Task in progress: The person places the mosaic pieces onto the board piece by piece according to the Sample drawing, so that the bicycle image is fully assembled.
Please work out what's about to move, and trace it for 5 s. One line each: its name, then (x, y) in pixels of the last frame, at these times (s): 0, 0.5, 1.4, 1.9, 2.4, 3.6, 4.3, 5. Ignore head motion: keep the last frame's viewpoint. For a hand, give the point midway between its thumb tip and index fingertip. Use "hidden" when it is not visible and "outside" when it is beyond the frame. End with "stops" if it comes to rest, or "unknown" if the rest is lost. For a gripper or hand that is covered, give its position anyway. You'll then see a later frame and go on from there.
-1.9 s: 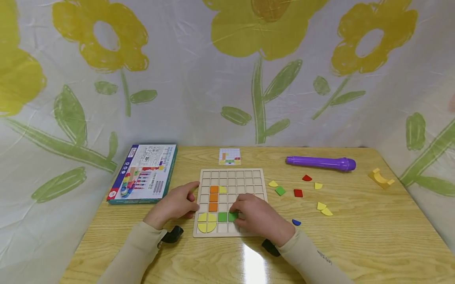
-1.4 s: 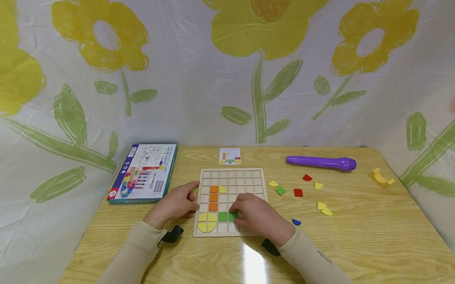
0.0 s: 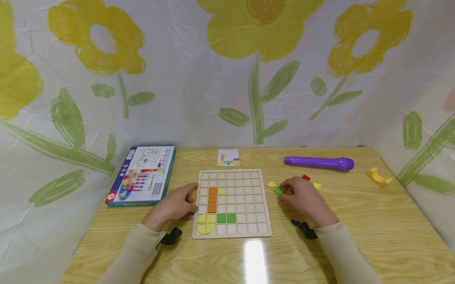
green square tile: (278, 191) (278, 191) (262, 199) (245, 214) (242, 217) stops
right hand: (272, 192) (272, 191) (257, 200) (241, 213) (237, 216) (236, 217) (237, 215) (287, 186)

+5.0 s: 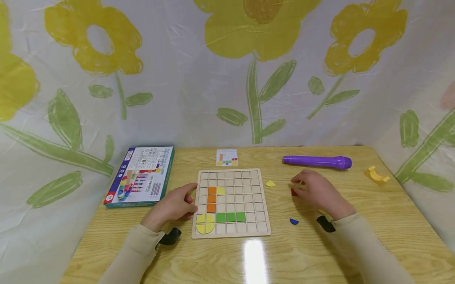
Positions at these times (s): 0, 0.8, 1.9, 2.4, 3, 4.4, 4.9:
red quarter-circle tile: (303, 177) (304, 178) (297, 182) (295, 183) (293, 184) (249, 206) (249, 207)
right hand: (285, 185) (295, 180) (291, 183) (289, 182) (286, 183) (244, 206) (244, 207)

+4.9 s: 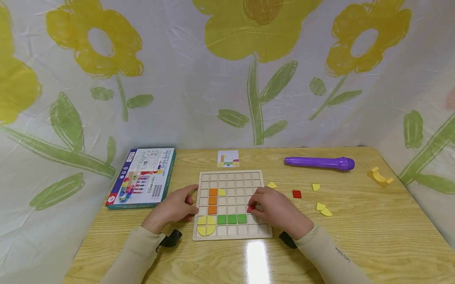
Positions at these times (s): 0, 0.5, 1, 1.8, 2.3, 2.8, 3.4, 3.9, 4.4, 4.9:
red square tile: (296, 194) (296, 194) (296, 194) (297, 193) (296, 194) (296, 195) (278, 199) (262, 205) stops
right hand: (245, 209) (246, 209) (248, 207) (291, 192) (291, 194) (289, 195) (272, 200) (256, 206) stops

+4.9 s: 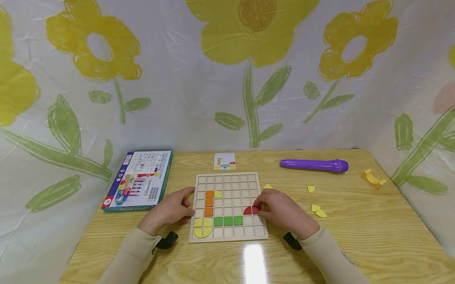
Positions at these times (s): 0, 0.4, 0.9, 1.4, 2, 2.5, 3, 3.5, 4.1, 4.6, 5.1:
yellow quarter-circle tile: (311, 189) (311, 189) (311, 189) (311, 189) (311, 189) (311, 189) (311, 189) (311, 189) (310, 188) (306, 189) (288, 195)
right hand: (251, 209) (250, 209) (251, 208) (268, 197) (298, 197) (311, 209) (314, 211) (306, 193) (301, 189) (296, 189) (281, 195)

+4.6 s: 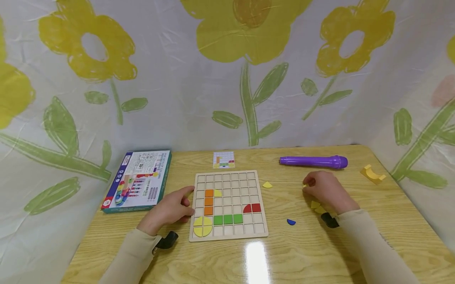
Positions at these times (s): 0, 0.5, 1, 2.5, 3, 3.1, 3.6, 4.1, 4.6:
yellow quarter-circle tile: (305, 186) (287, 192) (261, 211) (256, 218) stops
right hand: (296, 186) (281, 192) (254, 214) (251, 210) (260, 187) (260, 187) (261, 185) (263, 186) (265, 189)

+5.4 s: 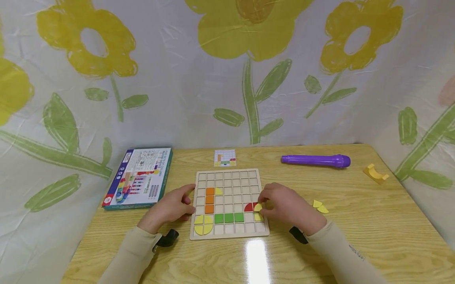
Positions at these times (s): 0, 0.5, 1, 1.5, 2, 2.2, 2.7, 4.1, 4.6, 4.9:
yellow quarter-circle tile: (258, 207) (250, 217) stops
yellow quarter-circle tile: (323, 210) (323, 210) (323, 210) (323, 210) (323, 210) (323, 210) (323, 210) (314, 217) stops
right hand: (255, 207) (247, 216) (246, 216) (246, 215) (262, 212) (278, 212) (311, 211) (306, 214) (304, 220) (305, 221)

